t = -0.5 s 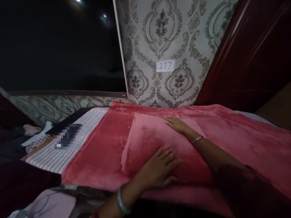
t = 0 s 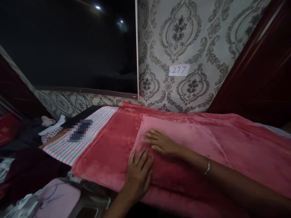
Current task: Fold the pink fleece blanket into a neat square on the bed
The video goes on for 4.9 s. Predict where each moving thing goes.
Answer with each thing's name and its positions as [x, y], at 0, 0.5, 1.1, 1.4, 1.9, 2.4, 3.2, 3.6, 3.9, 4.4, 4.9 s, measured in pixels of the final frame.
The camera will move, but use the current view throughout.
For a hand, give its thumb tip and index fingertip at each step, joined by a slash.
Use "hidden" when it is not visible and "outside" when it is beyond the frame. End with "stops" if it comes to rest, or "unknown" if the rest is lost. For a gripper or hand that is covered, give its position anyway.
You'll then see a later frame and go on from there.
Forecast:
left hand: [148, 169]/[155, 158] [150, 172]/[154, 159] [153, 173]/[153, 160] [151, 170]/[152, 159] [171, 153]/[175, 148] [213, 151]/[219, 146] [205, 132]/[205, 127] [232, 163]/[235, 160] [225, 178]/[239, 173] [210, 132]/[210, 130] [211, 131]/[210, 126]
right hand: [152, 145]/[143, 137] [145, 127]/[142, 123] [147, 123]/[146, 121] [152, 126]/[148, 120] [206, 172]/[197, 157] [204, 175]/[201, 158] [204, 175]/[201, 157] [224, 192]/[217, 175] [217, 194]/[211, 177] [217, 195]/[214, 176] [218, 195]/[216, 178]

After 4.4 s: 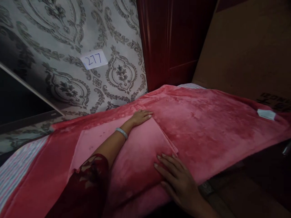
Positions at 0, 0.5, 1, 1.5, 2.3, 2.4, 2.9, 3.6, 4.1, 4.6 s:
left hand: [151, 115]/[153, 113] [150, 115]/[151, 109] [155, 208]/[165, 168] [137, 131]/[140, 121] [134, 130]/[136, 121] [132, 144]/[139, 133] [116, 156]/[122, 141] [107, 133]/[109, 126] [96, 216]/[115, 177] [101, 147]/[103, 135]
right hand: [162, 179]/[155, 165] [163, 179]/[155, 166] [141, 190]/[135, 181] [144, 184]/[133, 175] [144, 186]/[133, 178] [138, 191]/[126, 185] [120, 206]/[109, 200] [124, 204]/[111, 198] outside outside

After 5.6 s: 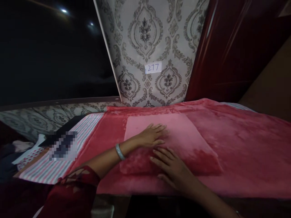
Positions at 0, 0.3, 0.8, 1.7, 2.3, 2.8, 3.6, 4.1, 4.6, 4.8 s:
left hand: [164, 143]/[168, 132] [158, 133]/[160, 125] [177, 131]/[180, 123] [178, 118]/[177, 113] [199, 138]/[204, 133] [187, 117]/[187, 115] [166, 143]/[167, 130] [147, 148]/[147, 137] [143, 161]/[147, 148] [153, 172]/[157, 154]
right hand: [160, 174]/[149, 160] [160, 177]/[149, 161] [175, 166]/[166, 152] [175, 169]/[168, 149] [189, 173]/[185, 155] [190, 175]/[187, 154] [207, 156]/[205, 139] [192, 153]/[187, 140] [195, 153]/[188, 141] [174, 161]/[167, 148]

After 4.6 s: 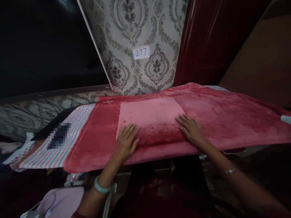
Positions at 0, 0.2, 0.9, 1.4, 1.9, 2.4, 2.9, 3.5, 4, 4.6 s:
left hand: [136, 137]/[139, 127] [146, 145]/[147, 131] [130, 143]/[128, 130] [130, 143]/[136, 134] [127, 144]/[131, 134] [126, 143]/[129, 135] [131, 141]/[135, 134] [151, 140]/[153, 134] [148, 141]/[153, 132] [172, 141]/[170, 128]
right hand: [179, 126]/[174, 119] [162, 135]/[156, 125] [179, 133]/[174, 122] [145, 131]/[132, 130] [122, 119]/[118, 114] [121, 112]/[119, 109] [131, 124]/[124, 118] [137, 108]/[134, 105] [137, 107]/[135, 103] [155, 109]/[151, 104]

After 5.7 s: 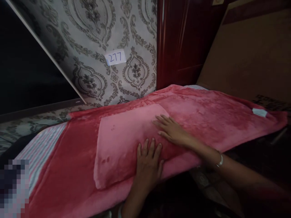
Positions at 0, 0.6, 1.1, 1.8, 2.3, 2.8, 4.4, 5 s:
small folded pink fleece blanket: [135, 140] [135, 140] [135, 140] [135, 140] [135, 140] [139, 140] [140, 139] [144, 120]
left hand: [159, 158]/[161, 144] [130, 158]/[124, 143] [120, 144]/[115, 133] [119, 121]/[117, 120] [113, 120]/[113, 122] [108, 120]/[103, 121] [105, 118]/[102, 121] [86, 153]/[90, 136]
right hand: [156, 131]/[151, 120] [167, 137]/[161, 127] [161, 132]/[156, 122] [148, 112]/[147, 108] [148, 110]/[147, 108] [154, 109]/[157, 106] [155, 107]/[154, 105] [187, 121]/[182, 110]

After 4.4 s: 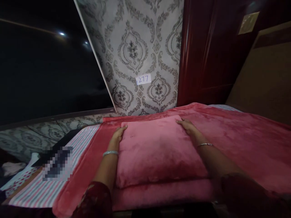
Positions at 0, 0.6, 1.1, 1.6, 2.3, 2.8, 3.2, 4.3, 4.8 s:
small folded pink fleece blanket: [157, 150] [163, 130] [162, 147] stops
left hand: [130, 124]/[127, 126] [116, 148]/[121, 136] [133, 144]/[133, 135] [145, 149]/[140, 137] [157, 184]/[157, 163] [158, 186]/[157, 163] [144, 178]/[144, 160] [136, 176]/[138, 162] [144, 159]/[149, 146]
right hand: [175, 122]/[174, 120] [208, 140]/[202, 128] [183, 139]/[180, 127] [169, 141]/[169, 132] [142, 148]/[136, 142] [143, 131]/[141, 126] [139, 133]/[137, 128] [130, 132]/[128, 126] [164, 173]/[154, 155]

